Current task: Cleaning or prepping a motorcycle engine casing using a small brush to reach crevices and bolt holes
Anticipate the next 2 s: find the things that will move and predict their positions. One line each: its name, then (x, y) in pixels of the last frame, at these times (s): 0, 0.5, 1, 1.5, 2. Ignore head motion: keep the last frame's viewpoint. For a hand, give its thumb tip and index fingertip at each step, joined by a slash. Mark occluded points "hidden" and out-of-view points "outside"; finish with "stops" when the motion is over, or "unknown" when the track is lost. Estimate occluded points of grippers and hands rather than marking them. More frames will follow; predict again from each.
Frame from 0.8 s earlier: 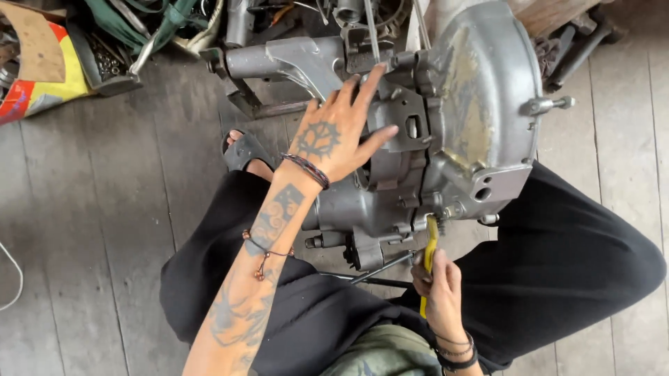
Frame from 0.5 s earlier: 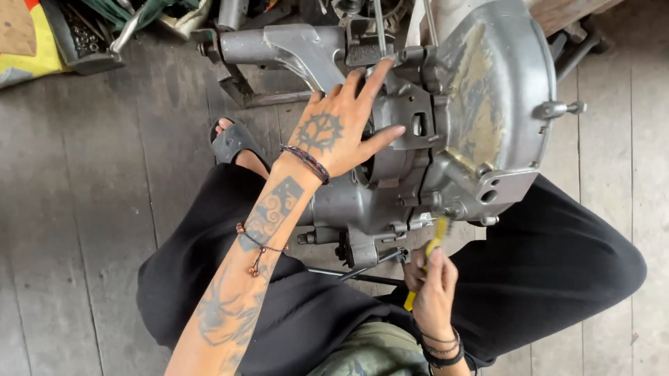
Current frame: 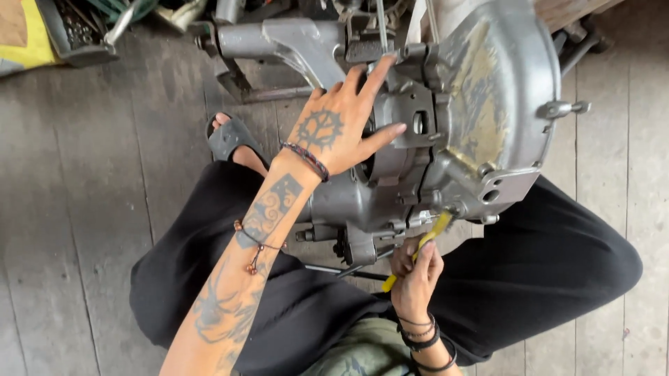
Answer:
small yellow-handled brush: (420, 247) (415, 242) (424, 231) (428, 223) (431, 222)
right hand: (430, 242)/(409, 255) (428, 235)/(408, 250) (427, 230)/(413, 250) (435, 226)/(426, 235) (437, 228)/(426, 240)

